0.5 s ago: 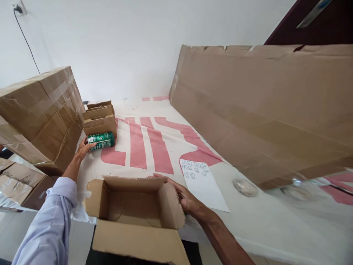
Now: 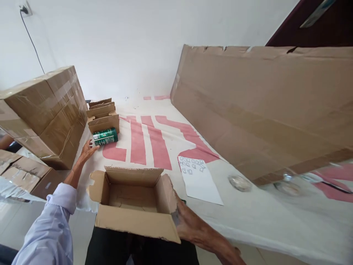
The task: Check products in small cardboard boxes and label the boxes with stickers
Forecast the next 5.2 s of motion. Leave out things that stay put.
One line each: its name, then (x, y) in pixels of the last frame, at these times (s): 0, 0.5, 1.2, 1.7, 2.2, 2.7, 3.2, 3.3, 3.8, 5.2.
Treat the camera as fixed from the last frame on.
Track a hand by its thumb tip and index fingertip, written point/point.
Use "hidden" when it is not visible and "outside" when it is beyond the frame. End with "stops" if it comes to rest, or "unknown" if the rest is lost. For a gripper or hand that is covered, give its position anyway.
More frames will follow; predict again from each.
small open cardboard box: (134, 200) (120, 175) (106, 151) (101, 135) (100, 129) stops
small taped cardboard box: (33, 178) (33, 178) (33, 178) (33, 178) (33, 178) (33, 178) (50, 174) (57, 175) (110, 182) (129, 196)
left hand: (101, 146)/(94, 141) (84, 211)/(81, 214) (115, 159)/(114, 168) (108, 140)/(107, 150) (111, 146)/(108, 143) (39, 198)/(51, 167) (54, 188)/(60, 162) (64, 190)/(70, 162) (120, 196)/(116, 159) (105, 209)/(101, 194)

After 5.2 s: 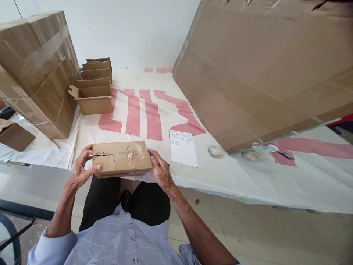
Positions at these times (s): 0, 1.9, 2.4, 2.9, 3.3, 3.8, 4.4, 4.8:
left hand: (101, 166)/(97, 156) (108, 170)/(106, 153) (107, 170)/(103, 148) (109, 173)/(102, 145) (108, 172)/(102, 146) (111, 171)/(106, 147) (108, 167)/(108, 153) (113, 168)/(111, 152)
right hand: (151, 156)/(143, 150) (152, 148)/(164, 149) unknown

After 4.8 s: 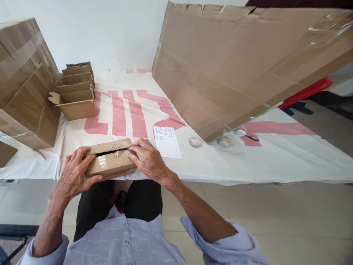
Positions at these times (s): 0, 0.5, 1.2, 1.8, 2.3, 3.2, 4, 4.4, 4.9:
small taped cardboard box: (109, 160) (109, 160) (108, 160) (108, 159) (108, 159) (114, 157) (111, 152) stops
small brown cardboard scrap: hidden hidden hidden hidden hidden (162, 150) (196, 149) (210, 160) (268, 161)
left hand: (100, 174)/(96, 158) (104, 171)/(96, 160) (104, 171)/(96, 162) (117, 163)/(115, 162) (115, 159)/(117, 162) (119, 156)/(118, 159) (114, 153)/(112, 149) unknown
right hand: (130, 152)/(126, 153) (135, 154)/(127, 151) (125, 158)/(119, 155) (126, 159)/(120, 163) (125, 161)/(119, 165) (177, 139)/(169, 140) (202, 142)/(203, 144) (219, 148)/(215, 151) (190, 140)/(188, 135)

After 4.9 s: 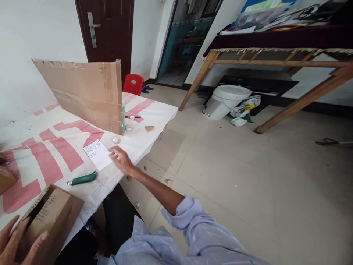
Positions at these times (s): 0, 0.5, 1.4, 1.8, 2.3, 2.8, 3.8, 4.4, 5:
small taped cardboard box: (39, 236) (34, 241) (44, 262) (45, 261) (46, 264) (42, 264) outside stops
red snack packet: hidden hidden (49, 261) (49, 261) (58, 255) (22, 238) outside outside outside
right hand: (110, 155)/(107, 152) (72, 215)/(62, 202) (96, 249)/outside (82, 263)/outside (71, 238)/(77, 239) (42, 214)/(44, 220) (14, 235)/(22, 209) (6, 246)/(18, 224) outside/(9, 209)

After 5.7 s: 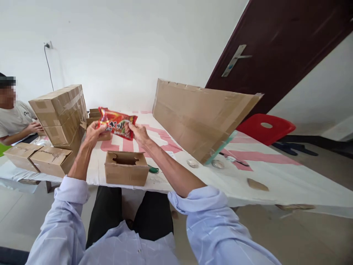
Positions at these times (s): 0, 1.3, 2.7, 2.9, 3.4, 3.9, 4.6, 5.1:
small taped cardboard box: (126, 169) (105, 150) (102, 118) (99, 122) stops
small taped cardboard box with purple contents: (54, 161) (54, 161) (54, 161) (54, 161) (54, 161) (62, 162) (110, 167) (114, 168)
green utility knife: (153, 169) hidden (147, 164) (147, 165) (148, 170) (147, 167) (149, 165) (154, 166)
red snack packet: (117, 124) (102, 137) hidden hidden hidden hidden hidden hidden
left hand: (109, 125)/(102, 126) (107, 163)/(105, 166) (109, 130)/(106, 129) (114, 139)/(112, 136) (73, 174)/(77, 151) (69, 167)/(77, 149) (99, 160)/(93, 149) (102, 166)/(94, 164)

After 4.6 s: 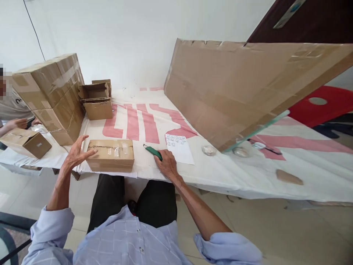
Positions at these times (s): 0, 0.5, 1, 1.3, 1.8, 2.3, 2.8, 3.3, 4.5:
small taped cardboard box with purple contents: (110, 155) (113, 157) (116, 162) (115, 161) (115, 161) (116, 162) (116, 164) (117, 164) (120, 160)
green utility knife: (153, 152) (160, 157) stops
left hand: (96, 150)/(89, 137) (100, 157)/(92, 154) (101, 165)/(100, 155) (101, 166)/(101, 156) (105, 167)/(101, 151) (105, 166)/(102, 155) (106, 166)/(103, 157) (107, 166)/(104, 156) (108, 162)/(104, 150)
right hand: (156, 156)/(155, 153) (135, 156)/(135, 152) (137, 160)/(139, 155) (137, 161)/(138, 157) (136, 160)/(134, 155) (136, 152)/(132, 145) (119, 154)/(117, 155) (120, 144)/(126, 149) (174, 171)/(186, 178)

